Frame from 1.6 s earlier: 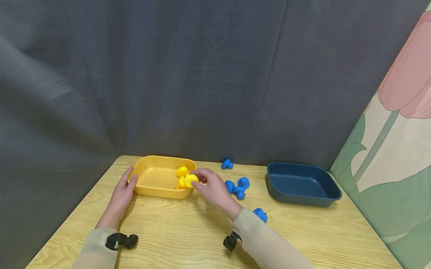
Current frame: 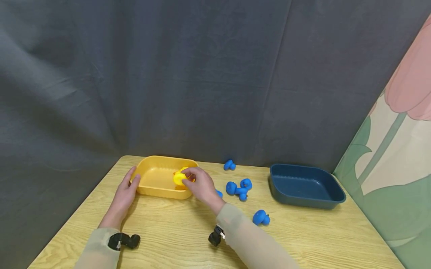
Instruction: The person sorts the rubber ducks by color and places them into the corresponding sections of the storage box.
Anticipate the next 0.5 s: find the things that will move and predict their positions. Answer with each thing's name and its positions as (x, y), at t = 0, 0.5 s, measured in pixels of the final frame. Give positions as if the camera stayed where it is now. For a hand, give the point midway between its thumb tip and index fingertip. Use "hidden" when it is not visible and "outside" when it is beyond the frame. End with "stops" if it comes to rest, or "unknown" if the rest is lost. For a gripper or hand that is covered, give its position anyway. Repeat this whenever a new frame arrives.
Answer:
yellow rubber duck: (180, 179) (163, 183)

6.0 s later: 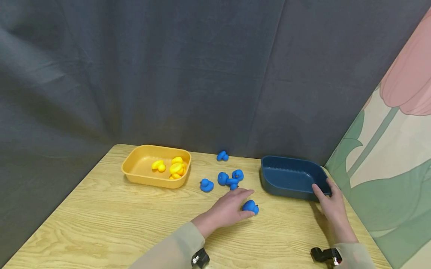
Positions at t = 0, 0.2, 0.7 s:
dark blue plastic bin: (296, 178) (293, 178) (284, 178)
right hand: (327, 181) (324, 180) (316, 180)

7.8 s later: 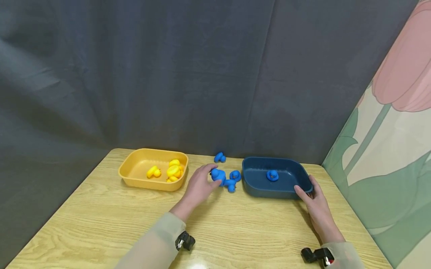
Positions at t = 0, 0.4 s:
blue rubber duck: (218, 175) (230, 172)
left hand: (224, 173) (237, 169)

